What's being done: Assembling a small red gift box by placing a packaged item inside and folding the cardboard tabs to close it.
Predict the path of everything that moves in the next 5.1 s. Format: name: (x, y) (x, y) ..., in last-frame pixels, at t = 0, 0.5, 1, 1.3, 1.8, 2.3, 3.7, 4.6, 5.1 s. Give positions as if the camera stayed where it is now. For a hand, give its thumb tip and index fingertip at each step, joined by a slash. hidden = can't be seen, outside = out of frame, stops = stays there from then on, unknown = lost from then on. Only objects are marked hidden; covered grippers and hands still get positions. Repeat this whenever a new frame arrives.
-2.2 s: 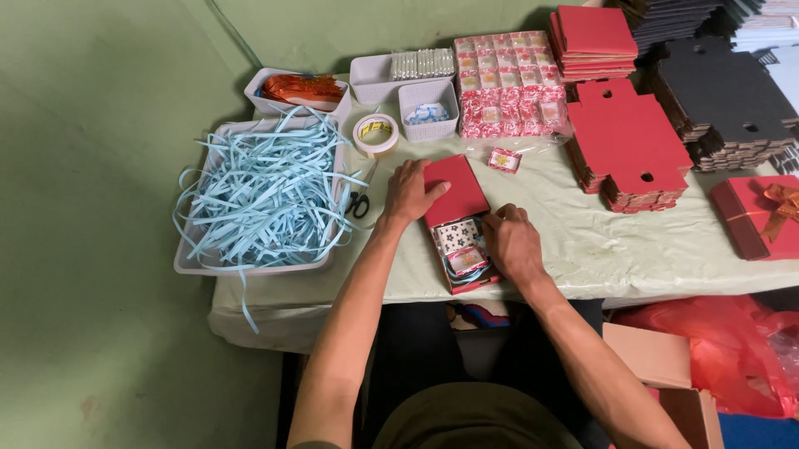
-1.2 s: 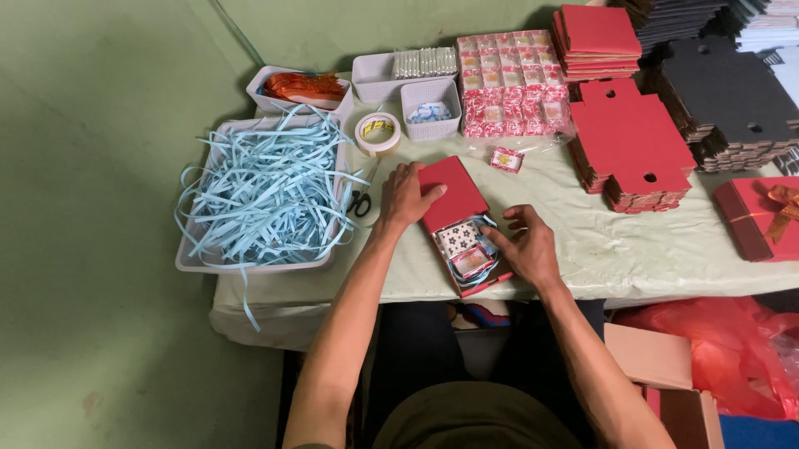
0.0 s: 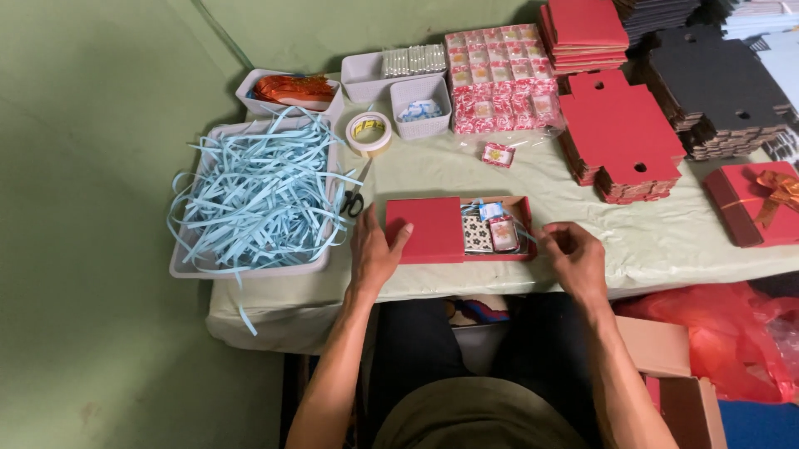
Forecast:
left hand: (409, 224)/(372, 205) (492, 233)/(492, 218) (480, 268)/(460, 184) (445, 273)/(443, 198) (448, 274)/(445, 200) (454, 277)/(443, 195) (410, 211)/(394, 195) (417, 212)/(399, 196) (422, 214)/(401, 196)
right hand: (542, 238)/(545, 230) (528, 244)/(539, 234) (523, 245)/(539, 211) (523, 243)/(535, 208) (519, 241)/(531, 206) (520, 239)/(530, 209) (516, 204)/(520, 190) (504, 205)/(514, 191) (503, 204)/(511, 192)

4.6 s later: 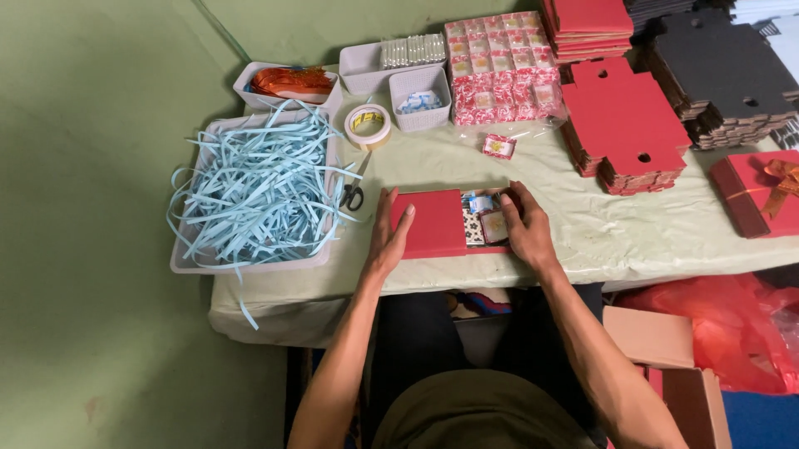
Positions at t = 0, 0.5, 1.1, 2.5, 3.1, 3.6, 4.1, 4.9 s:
left hand: (415, 206)/(397, 189) (420, 208)/(399, 190) (431, 217)/(402, 189) (439, 226)/(402, 187) stops
right hand: (503, 198)/(514, 183) (502, 197)/(511, 184) (497, 198)/(505, 184) (473, 198)/(470, 187) (472, 196)/(467, 191) (468, 201)/(472, 190) (479, 204)/(488, 186) (520, 240)/(515, 227)

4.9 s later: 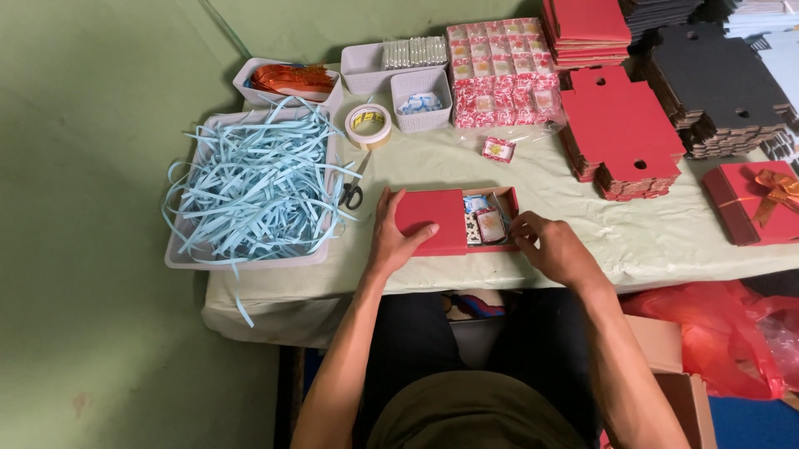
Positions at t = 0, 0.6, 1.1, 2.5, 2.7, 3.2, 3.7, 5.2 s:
right hand: (519, 242)/(514, 229) (514, 240)/(514, 228) (519, 230)/(528, 214) (511, 229)/(514, 202) (508, 225)/(512, 199) (501, 210)/(514, 197) stops

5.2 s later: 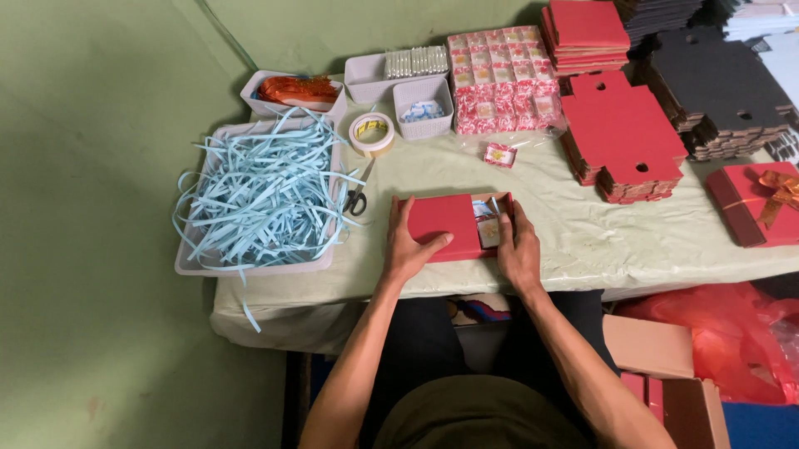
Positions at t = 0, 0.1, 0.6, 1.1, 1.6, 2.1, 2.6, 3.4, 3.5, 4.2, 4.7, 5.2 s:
red gift box sleeve: (442, 228) (442, 228) (447, 229) (453, 229) (456, 228) (458, 218) (463, 219) (460, 217) (459, 219) (467, 228) (470, 226) (471, 219)
left hand: (453, 236)/(412, 195) (452, 236)/(412, 196) (460, 237)/(419, 197) (465, 237)/(428, 197) (462, 234)/(429, 192) (452, 215)/(402, 187) (459, 206)/(415, 192) (463, 200)/(414, 181) (461, 197)/(417, 176) (466, 265)/(449, 212) (474, 279)/(453, 224) (446, 223)/(425, 208)
right hand: (505, 217)/(514, 203) (506, 215)/(514, 202) (494, 218)/(503, 205) (479, 221)/(494, 206) (484, 222)/(496, 205) (493, 217)/(510, 184) (485, 216)/(510, 189) (502, 214)/(509, 192) (495, 223)/(507, 196) (509, 233)/(509, 226) (502, 234)/(509, 219) (494, 226)/(508, 212)

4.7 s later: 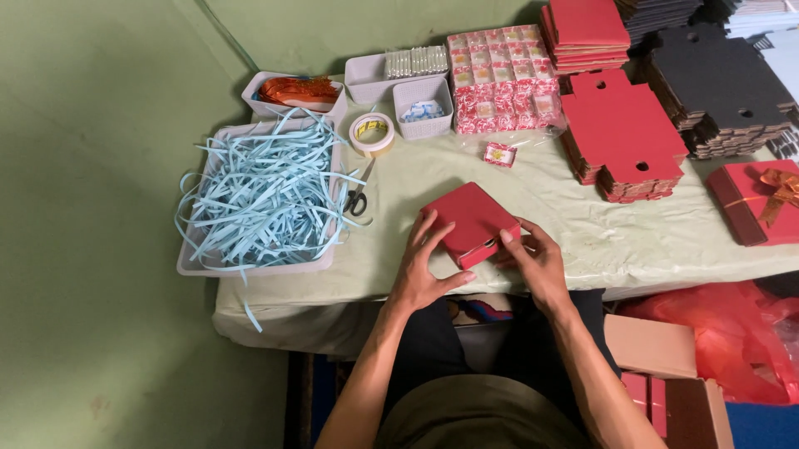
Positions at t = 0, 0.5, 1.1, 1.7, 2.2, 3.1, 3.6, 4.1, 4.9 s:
red gift box sleeve: (471, 224) (471, 218) (469, 220) (463, 215) (455, 214) (458, 216) (460, 218) (456, 212) (457, 211)
left hand: (475, 278)/(454, 223) (446, 222)/(425, 207) (439, 221)/(422, 212) (433, 216)/(416, 211) (429, 210)/(410, 209) (428, 210)/(409, 219) (439, 216)/(426, 210) (465, 255)/(466, 257) (466, 259)/(468, 255)
right hand: (502, 232)/(509, 218) (494, 224)/(508, 210) (486, 229)/(499, 213) (489, 224)/(505, 200) (482, 246)/(496, 205) (479, 246)/(497, 209) (475, 248)/(496, 212) stops

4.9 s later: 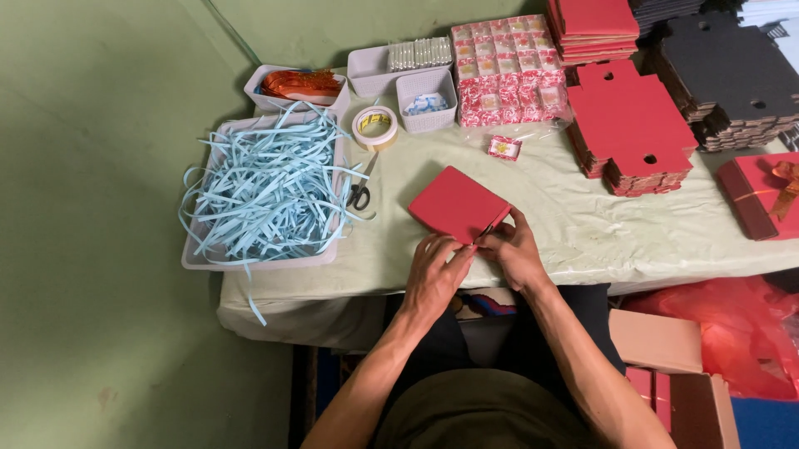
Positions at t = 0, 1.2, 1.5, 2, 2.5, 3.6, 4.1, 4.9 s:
left hand: (469, 255)/(470, 250) (465, 254)/(467, 246) (463, 253)/(465, 253) (470, 254)/(463, 244) (454, 246)/(448, 217) (432, 201)/(454, 204) (434, 198)/(451, 205) (441, 194)/(448, 201)
right hand: (474, 241)/(502, 204) (474, 244)/(503, 204) (471, 244)/(501, 204) (472, 245)/(501, 207) (483, 239)/(504, 219) (497, 200)/(486, 209) (495, 194)/(490, 213) (478, 197)/(482, 193)

